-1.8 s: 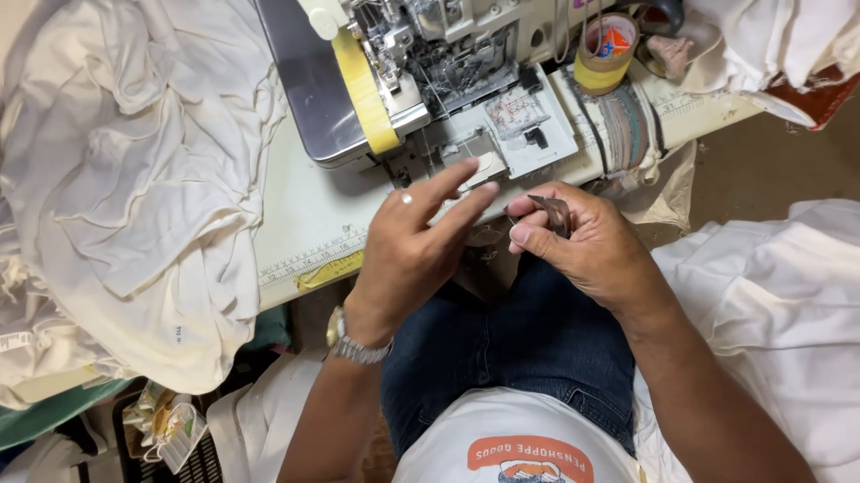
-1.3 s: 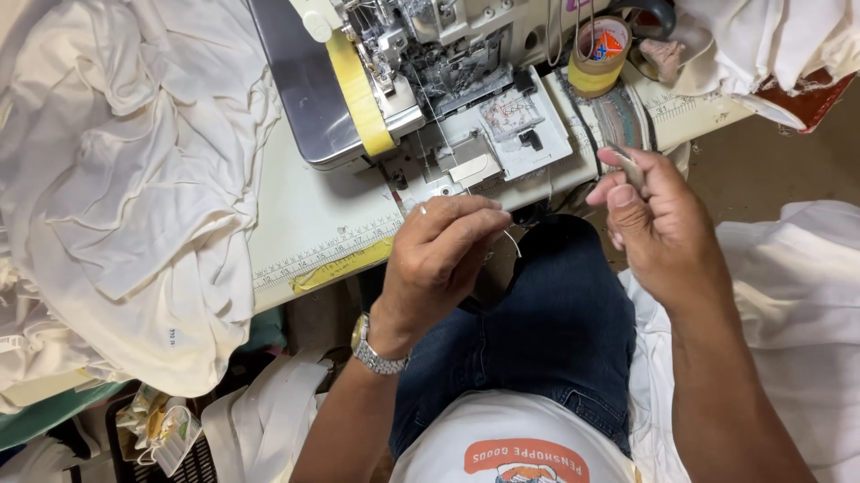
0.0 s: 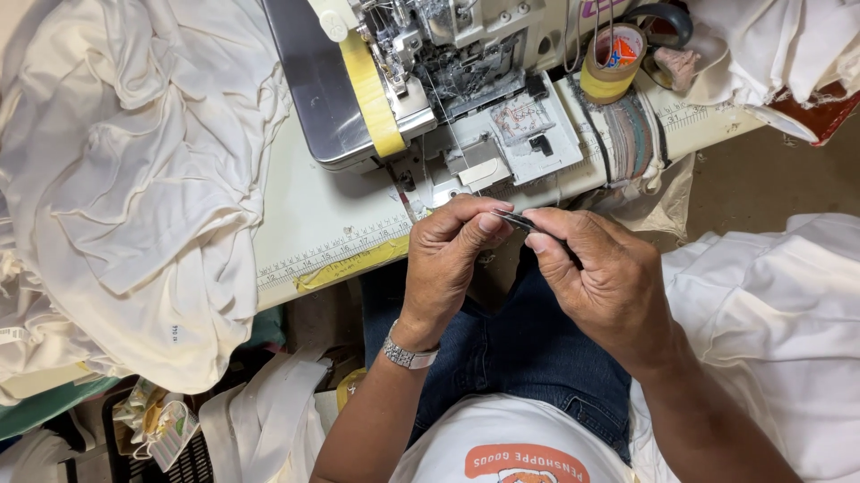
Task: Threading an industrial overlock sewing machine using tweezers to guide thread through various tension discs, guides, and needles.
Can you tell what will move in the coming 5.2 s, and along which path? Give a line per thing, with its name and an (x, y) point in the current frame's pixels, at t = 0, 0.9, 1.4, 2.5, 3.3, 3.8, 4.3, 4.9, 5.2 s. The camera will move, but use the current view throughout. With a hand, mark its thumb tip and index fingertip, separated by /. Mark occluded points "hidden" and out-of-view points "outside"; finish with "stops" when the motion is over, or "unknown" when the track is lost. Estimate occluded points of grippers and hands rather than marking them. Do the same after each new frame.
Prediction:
metal tweezers: (535, 229) (638, 142) (472, 94) (445, 71) stops
white thread strand: (499, 213) (472, 196) (449, 115) hidden hidden hidden hidden hidden hidden
left hand: (497, 217)/(506, 209) (458, 208)/(458, 177) (400, 182)/(395, 172) (401, 180)/(403, 178) (404, 180)/(407, 178) stops
right hand: (536, 238)/(530, 214) (642, 146)/(637, 132) (483, 99)/(478, 95) (456, 76)/(458, 85) stops

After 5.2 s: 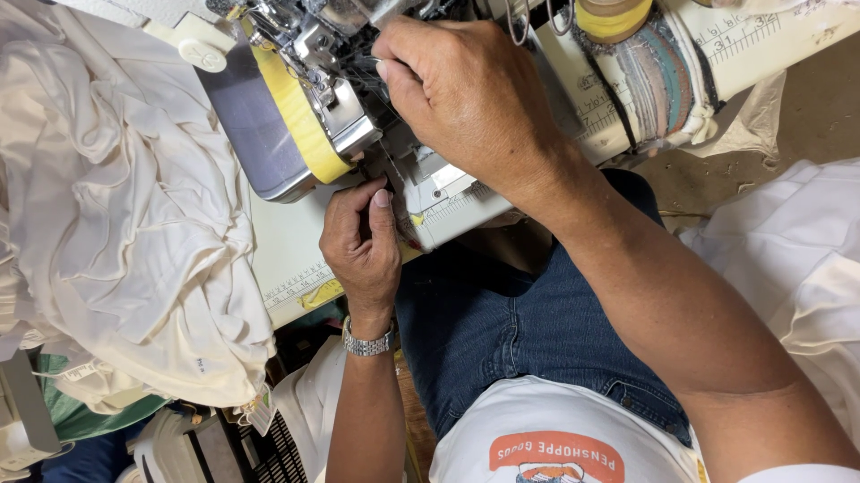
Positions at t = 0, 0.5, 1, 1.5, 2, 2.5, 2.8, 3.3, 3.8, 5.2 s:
metal tweezers: (378, 60) (377, 61) (388, 66) (391, 67) (388, 63) (386, 61) (385, 61) (407, 76) (396, 82) (502, 206)
white thread strand: hidden hidden hidden hidden hidden hidden hidden (400, 142) (401, 155) (440, 204)
left hand: (379, 194)/(386, 188) (380, 194)/(386, 188) (382, 193)/(387, 187) (382, 193)/(388, 189) (383, 192)/(389, 187) (383, 192)/(388, 186) (382, 193)/(390, 186) (384, 192)/(389, 185) (382, 194)/(388, 185) (421, 207)/(433, 199)
right hand: (392, 62)/(400, 72) (389, 64)/(399, 76) (393, 68)/(402, 84) (394, 69)/(401, 85) (391, 69)/(399, 83) (388, 66)/(398, 85) (385, 67)/(393, 81) (410, 78)/(414, 84) (410, 113)/(413, 109) (494, 222)/(494, 196)

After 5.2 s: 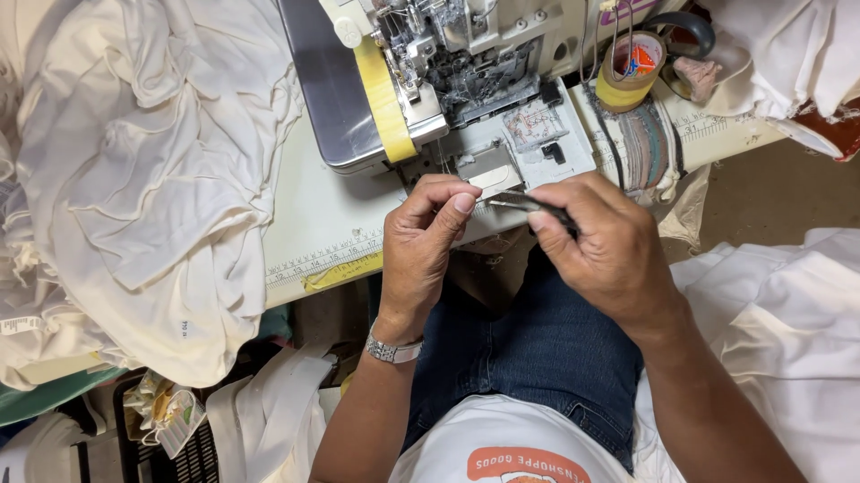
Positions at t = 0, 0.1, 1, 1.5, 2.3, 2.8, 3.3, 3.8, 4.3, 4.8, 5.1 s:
metal tweezers: (537, 205) (540, 204) (524, 214) (520, 117) (461, 87) stops
white thread strand: (484, 199) (487, 198) (489, 203) (470, 123) hidden hidden hidden hidden hidden hidden hidden
left hand: (468, 197)/(478, 194) (469, 200)/(479, 195) (483, 204)/(488, 192) (381, 169)/(348, 143) (389, 169)/(342, 137) stops
right hand: (531, 217)/(531, 198) (536, 214)/(536, 195) (526, 215)/(521, 210) (531, 119)/(525, 135) (464, 92)/(472, 107) (464, 92)/(471, 107) (467, 91)/(475, 105) (465, 90)/(473, 105) stops

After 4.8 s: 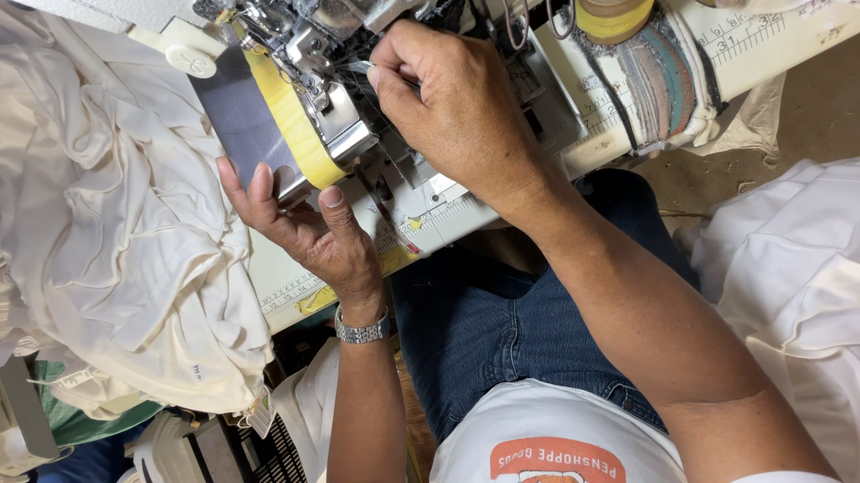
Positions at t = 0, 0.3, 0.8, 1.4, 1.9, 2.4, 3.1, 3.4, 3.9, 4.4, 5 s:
metal tweezers: (371, 67) (377, 67) (381, 71) (377, 67) (374, 71) (380, 70) (374, 69) (377, 69) (372, 65) (380, 65) (445, 169)
left hand: (326, 193)/(266, 169) (326, 192)/(267, 170) (325, 193)/(265, 169) (326, 191)/(266, 171) (325, 192)/(266, 171) (325, 192)/(266, 170) (325, 191)/(265, 169) (324, 190)/(266, 170) (323, 190)/(265, 170) (324, 188)/(264, 167) (394, 219)/(370, 181)
right hand: (377, 72)/(392, 92) (379, 75)/(396, 88) (392, 72)/(403, 93) (388, 69)/(398, 86) (382, 72)/(396, 94) (387, 71)/(400, 94) (379, 73)/(396, 92) (382, 73)/(396, 95) (377, 71)/(391, 90) (393, 68)/(401, 95) (450, 175)/(452, 168)

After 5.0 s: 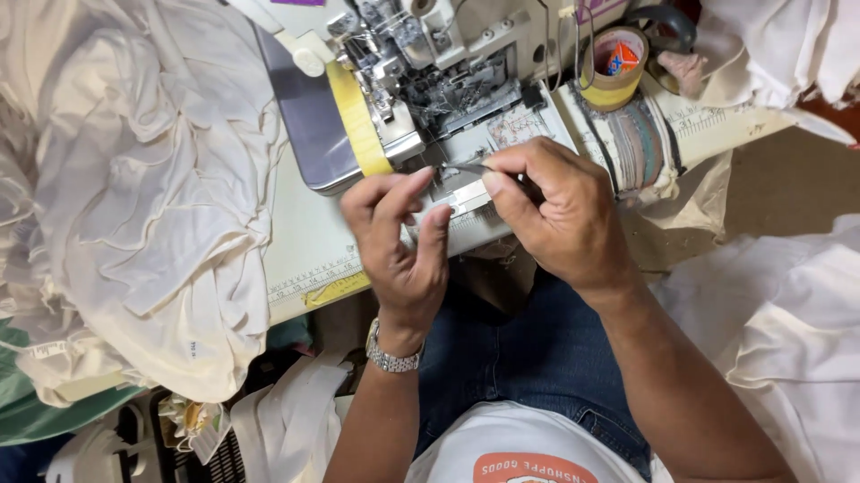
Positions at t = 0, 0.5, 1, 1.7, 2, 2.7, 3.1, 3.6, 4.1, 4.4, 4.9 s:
metal tweezers: (485, 170) (508, 205) (534, 187) outside outside hidden hidden hidden hidden hidden hidden
blue-handled thread snips: hidden hidden hidden hidden hidden (592, 235) (583, 232) (576, 237) (574, 243) (576, 231) outside
white thread strand: (438, 172) (466, 202) (546, 303) hidden hidden (534, 203) (531, 199) (528, 199) (531, 200) (530, 199) hidden
left hand: (439, 205)/(423, 174) (460, 208)/(464, 201) (547, 306)/(554, 311) (496, 224)/(496, 213) (495, 227)/(498, 226) (518, 195)/(515, 202) (516, 199)/(513, 205) (515, 197)/(512, 211) (515, 195)/(513, 209) (514, 199)/(513, 209) (516, 213)/(516, 209)
right hand: (490, 175)/(490, 172) (508, 207)/(503, 198) (503, 201)/(497, 200) outside outside (582, 260)/(587, 217) (573, 242)/(571, 211) (564, 247)/(565, 218) (562, 257)/(571, 227) (567, 236)/(571, 213) unknown

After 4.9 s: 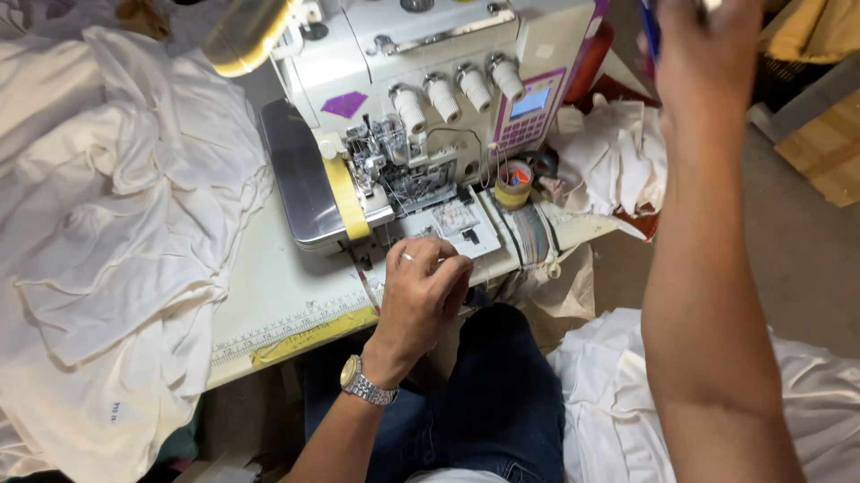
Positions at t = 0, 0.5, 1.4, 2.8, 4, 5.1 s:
metal tweezers: hidden (668, 74) (460, 269) (422, 194) (414, 186) (411, 185)
white thread strand: hidden hidden (431, 251) (409, 210) (405, 201) (405, 201)
left hand: (463, 270)/(465, 265) (461, 276)/(460, 274) (431, 259)/(438, 251) (357, 255)/(289, 236) stops
right hand: (683, 16)/outside outside (459, 273)/(454, 260) (425, 196)/(418, 201) (414, 191)/(422, 206) (413, 188)/(418, 200)

